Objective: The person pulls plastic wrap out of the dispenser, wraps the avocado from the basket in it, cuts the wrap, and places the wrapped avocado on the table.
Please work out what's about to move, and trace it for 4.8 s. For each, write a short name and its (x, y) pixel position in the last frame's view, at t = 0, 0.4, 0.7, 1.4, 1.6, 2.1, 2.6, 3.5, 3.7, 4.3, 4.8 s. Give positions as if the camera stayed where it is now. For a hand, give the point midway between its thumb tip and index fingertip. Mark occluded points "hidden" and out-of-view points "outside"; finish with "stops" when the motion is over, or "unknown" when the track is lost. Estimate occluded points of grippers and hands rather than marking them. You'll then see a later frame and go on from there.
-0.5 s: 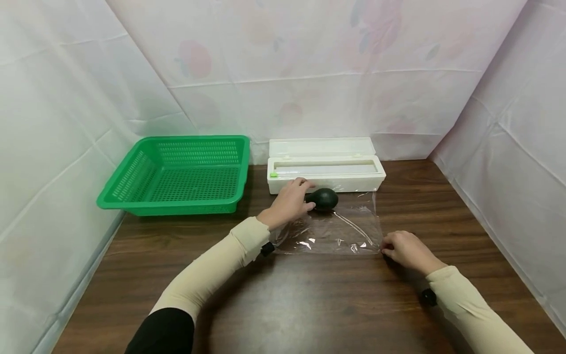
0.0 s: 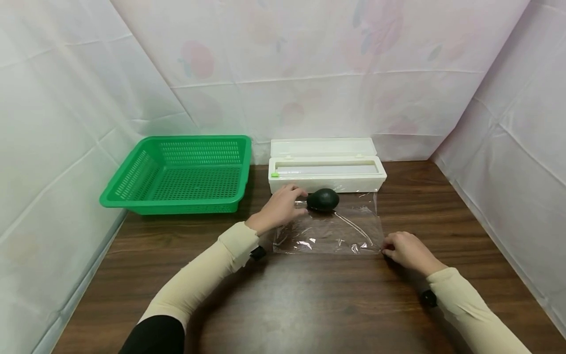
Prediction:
clear plastic wrap sheet: (328, 224) (328, 224) (328, 225) (328, 224) (329, 224) (330, 224) (329, 221) (330, 214) (330, 212) (330, 208) (330, 204)
left hand: (301, 204) (293, 212) (289, 223) (276, 249) (274, 251) (270, 251) (270, 246) (269, 228) (269, 225) (268, 215) (268, 204)
right hand: (376, 254) (377, 254) (376, 253) (376, 253) (376, 253) (376, 253) (378, 251) (381, 233) (380, 226) (380, 213) (378, 202)

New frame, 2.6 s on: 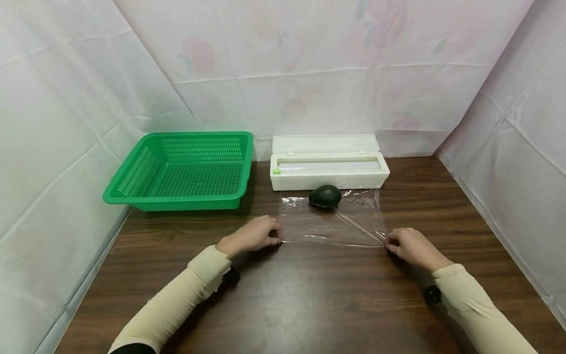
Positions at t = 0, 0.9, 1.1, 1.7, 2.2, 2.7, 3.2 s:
clear plastic wrap sheet: (332, 218) (332, 211) (333, 209) (332, 205) (332, 201) (331, 198) (331, 194)
left hand: (272, 243) (271, 225) (271, 222) (270, 212) (270, 201) (270, 190) (271, 180)
right hand: (381, 249) (384, 230) (383, 224) (382, 210) (381, 199) (382, 188) (380, 181)

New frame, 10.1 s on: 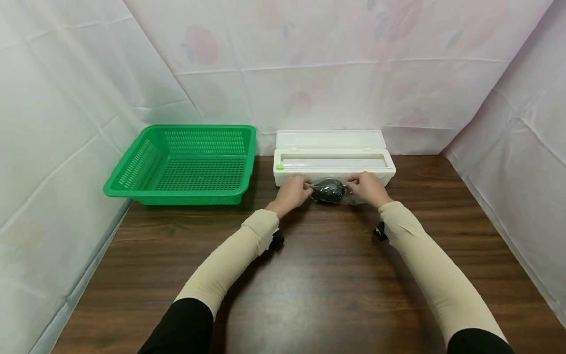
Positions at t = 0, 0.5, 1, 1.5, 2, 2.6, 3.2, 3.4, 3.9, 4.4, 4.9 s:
left hand: (307, 186) (320, 187) (322, 186) (321, 186) (318, 186) (317, 186) (316, 188) (316, 188) (315, 186) (300, 175) (285, 166)
right hand: (341, 183) (328, 190) (324, 189) (324, 187) (324, 187) (325, 187) (325, 186) (325, 186) (326, 186) (326, 180) (326, 174)

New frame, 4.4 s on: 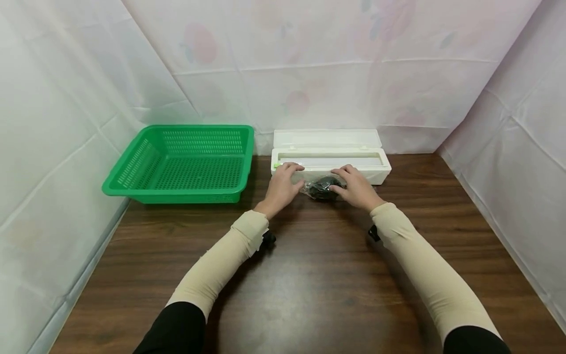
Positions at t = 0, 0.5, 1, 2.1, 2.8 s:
left hand: (297, 174) (282, 165) (273, 165) stops
right hand: (323, 179) (323, 173) (320, 172) (316, 173) (308, 167)

